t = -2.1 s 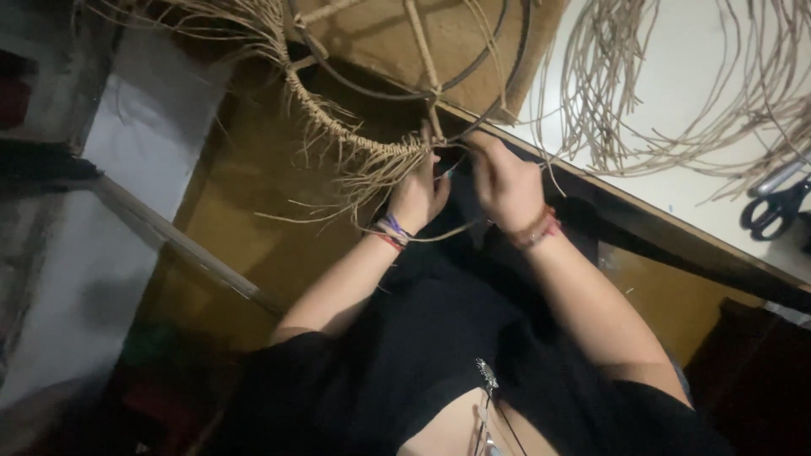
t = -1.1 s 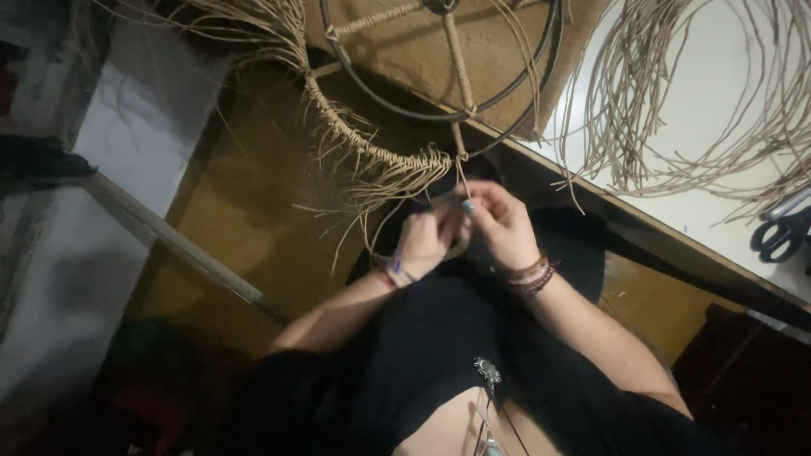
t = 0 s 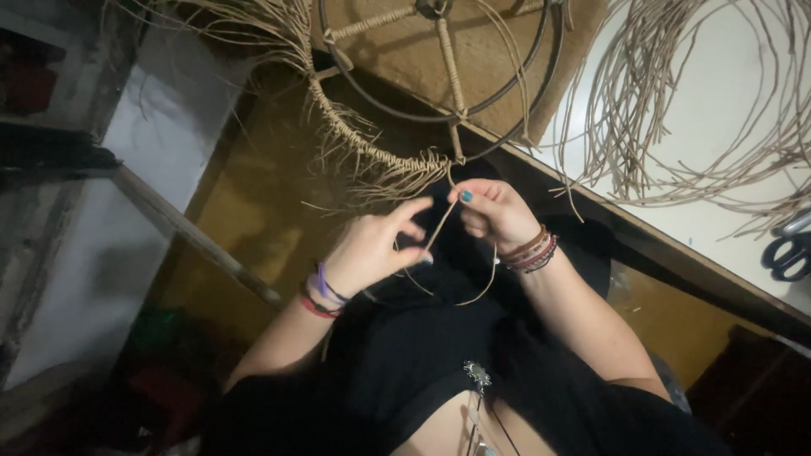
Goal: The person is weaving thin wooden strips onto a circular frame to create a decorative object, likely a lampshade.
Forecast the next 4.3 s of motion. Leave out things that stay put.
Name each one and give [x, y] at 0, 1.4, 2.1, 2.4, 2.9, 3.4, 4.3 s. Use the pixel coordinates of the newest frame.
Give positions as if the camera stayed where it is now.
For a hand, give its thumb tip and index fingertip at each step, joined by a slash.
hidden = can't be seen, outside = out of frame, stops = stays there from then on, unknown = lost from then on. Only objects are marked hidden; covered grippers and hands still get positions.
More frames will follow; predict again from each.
thin tan weaving strip: [442, 223] [461, 212] hidden hidden hidden hidden hidden
thin tan weaving strip: hidden hidden hidden hidden hidden [637, 302] [551, 324]
left hand: [422, 252]/[432, 200] [459, 222]/[465, 229] [554, 263]/[566, 260] [599, 220]/[617, 228] [644, 186]/[673, 187] [535, 197]/[549, 225] [542, 240]/[571, 235]
right hand: [461, 195]/[449, 201] [458, 207]/[452, 197] [700, 102]/[669, 92] [729, 20]/[733, 8] outside [770, 286]/[790, 283] [570, 338]/[563, 341]

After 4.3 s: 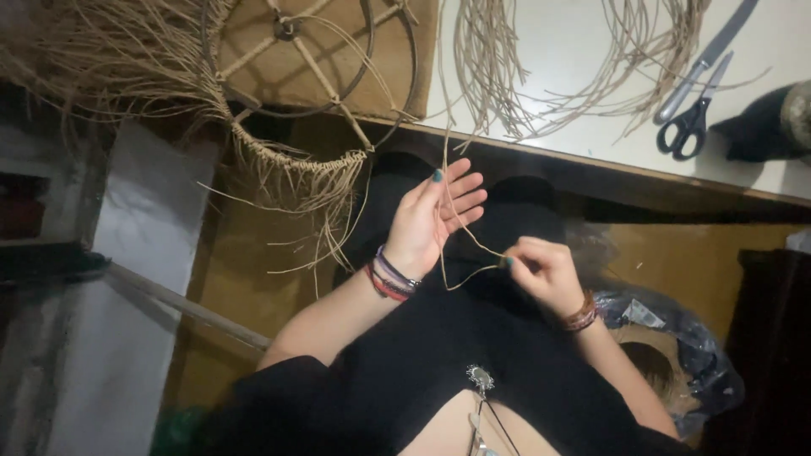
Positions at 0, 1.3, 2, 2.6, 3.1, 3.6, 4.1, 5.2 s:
thin tan weaving strip: [482, 247] [478, 188] [434, 198] [402, 214] [323, 226] [324, 226] [384, 174] [374, 165]
left hand: [439, 173]/[466, 165] [384, 116]/[397, 111] [355, 131]/[364, 140] [396, 187]/[378, 162] [396, 187]/[389, 178] [385, 189]/[385, 193] [365, 171]/[372, 170] [294, 137]/[312, 168]
right hand: [505, 256]/[504, 263] [523, 218]/[504, 225] [489, 240]/[490, 246] [395, 160]/[384, 153] [362, 146]/[360, 148] [371, 166]/[356, 128] [396, 191]/[398, 188] [394, 170]/[397, 172]

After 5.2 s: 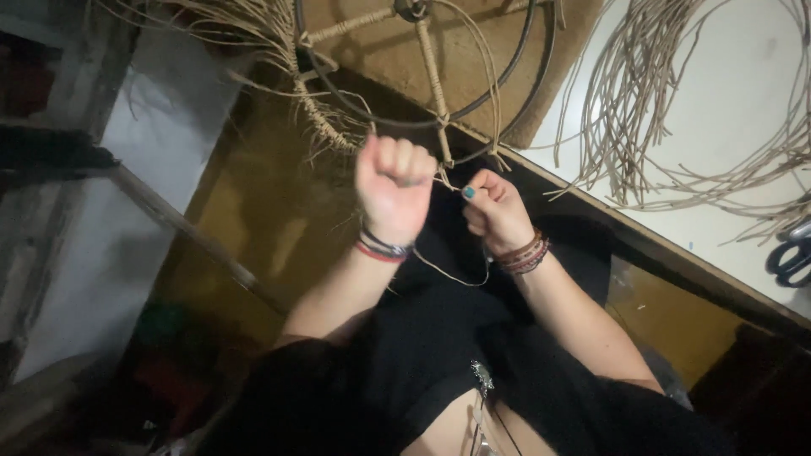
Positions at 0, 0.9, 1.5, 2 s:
thin tan weaving strip: [450, 186] [457, 232] hidden hidden
left hand: [373, 135]/[382, 174] [449, 219]/[434, 232] [545, 258]/[540, 262] [635, 69]/[649, 38]
right hand: [466, 190]/[468, 194] [453, 193]/[441, 170] [676, 159]/[670, 138] [723, 109]/[713, 70]

